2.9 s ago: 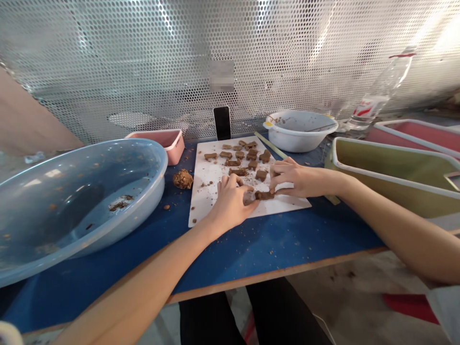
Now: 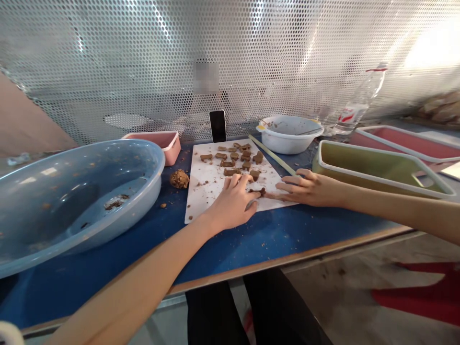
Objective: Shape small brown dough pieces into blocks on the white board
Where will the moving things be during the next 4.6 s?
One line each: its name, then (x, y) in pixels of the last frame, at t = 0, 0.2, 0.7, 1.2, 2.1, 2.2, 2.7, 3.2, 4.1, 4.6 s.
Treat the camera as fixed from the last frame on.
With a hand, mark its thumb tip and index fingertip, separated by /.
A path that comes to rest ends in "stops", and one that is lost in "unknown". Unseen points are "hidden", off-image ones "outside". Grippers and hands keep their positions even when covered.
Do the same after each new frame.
left hand: (255, 202)/(259, 197) (255, 202)/(259, 197) (255, 202)/(259, 199) (255, 203)/(259, 199) (255, 203)/(258, 199) (255, 203)/(258, 199) (255, 203)/(258, 199) (255, 203)/(258, 200) (236, 182)/(245, 178) (237, 186)/(245, 184)
right hand: (288, 196)/(271, 199) (290, 193)/(270, 200) (293, 192)/(268, 201) (292, 195)/(264, 198) (290, 195)/(264, 199) (291, 195)/(264, 199) (289, 195)/(266, 199) (289, 194)/(265, 198) (264, 170)/(256, 168) (256, 197)/(257, 190)

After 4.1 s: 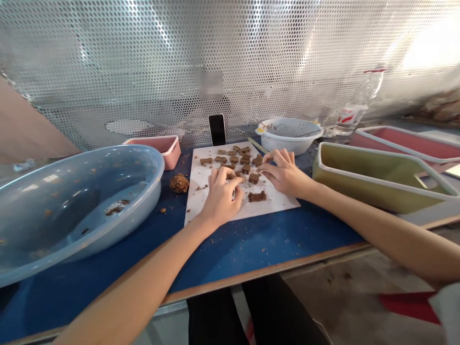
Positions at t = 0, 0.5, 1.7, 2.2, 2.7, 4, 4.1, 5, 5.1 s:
left hand: (236, 185)/(245, 182) (237, 190)/(245, 188) (241, 194)/(247, 190) (240, 195)/(247, 191) (240, 195)/(247, 191) (238, 198)/(250, 199) (238, 198)/(250, 199) (239, 201)/(249, 204) (239, 201)/(249, 205)
right hand: (264, 173)/(257, 171) (257, 201)/(258, 194) (256, 200)/(256, 198) (256, 203)/(257, 200) (259, 217)/(254, 202) (263, 215)/(259, 193) (264, 215)/(259, 193) (264, 216)/(267, 203) (264, 216)/(268, 203)

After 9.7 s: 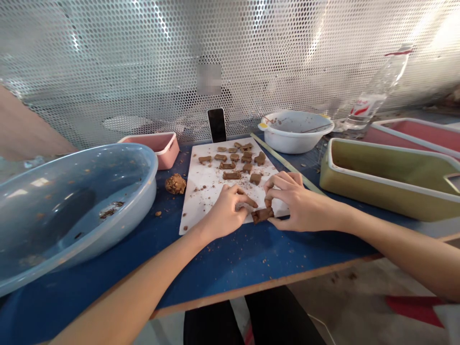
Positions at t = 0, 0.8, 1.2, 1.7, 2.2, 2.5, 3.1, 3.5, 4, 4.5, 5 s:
small brown dough block: (262, 215) (260, 209) (259, 207) (259, 204) (258, 202) (258, 202) (259, 201) (260, 200) (261, 205) stops
left hand: (245, 207)/(257, 210) (258, 217)/(257, 206) (258, 216)/(257, 199) (257, 208)/(256, 199) (253, 205)/(254, 200) (250, 202)/(253, 201) (250, 202)/(254, 201) (256, 206)/(257, 207) (258, 212)/(254, 198) (235, 206)/(245, 196) (233, 203)/(243, 195)
right hand: (269, 216)/(271, 209) (266, 213)/(270, 207) (264, 209)/(268, 204) (264, 205)/(267, 201) (264, 203)/(266, 199) (263, 200)/(265, 197) (263, 200)/(262, 194) (264, 203)/(265, 202) (265, 206)/(265, 203) (260, 203)/(252, 201) (258, 203)/(257, 202)

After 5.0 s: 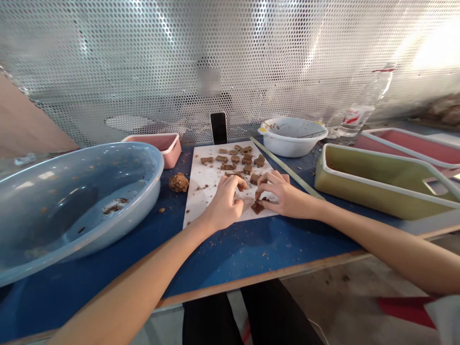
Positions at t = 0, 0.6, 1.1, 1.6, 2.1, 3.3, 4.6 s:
left hand: (235, 201)/(244, 193) (239, 204)/(245, 197) (240, 205)/(248, 198) (247, 205)/(249, 198) (254, 210)/(251, 200) (256, 209)/(256, 196) (252, 208)/(255, 194)
right hand: (258, 201)/(257, 200) (264, 208)/(262, 206) (264, 206)/(258, 208) (266, 207)/(256, 210) (264, 208)/(260, 206) stops

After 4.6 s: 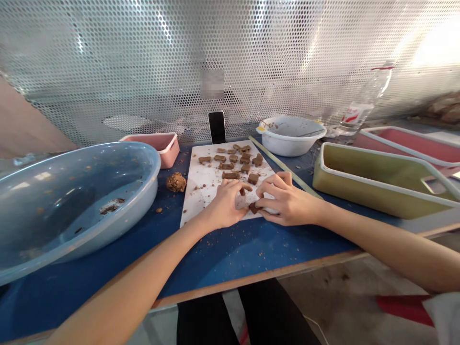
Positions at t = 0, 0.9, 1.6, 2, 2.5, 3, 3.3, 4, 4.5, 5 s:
left hand: (250, 208)/(253, 193) (240, 203)/(248, 192) (238, 203)/(247, 195) (239, 203)/(247, 195) (238, 202)/(247, 194) (247, 204)/(251, 195) (247, 203)/(250, 193) (244, 202)/(249, 193) (242, 201)/(248, 194) (251, 207)/(252, 194)

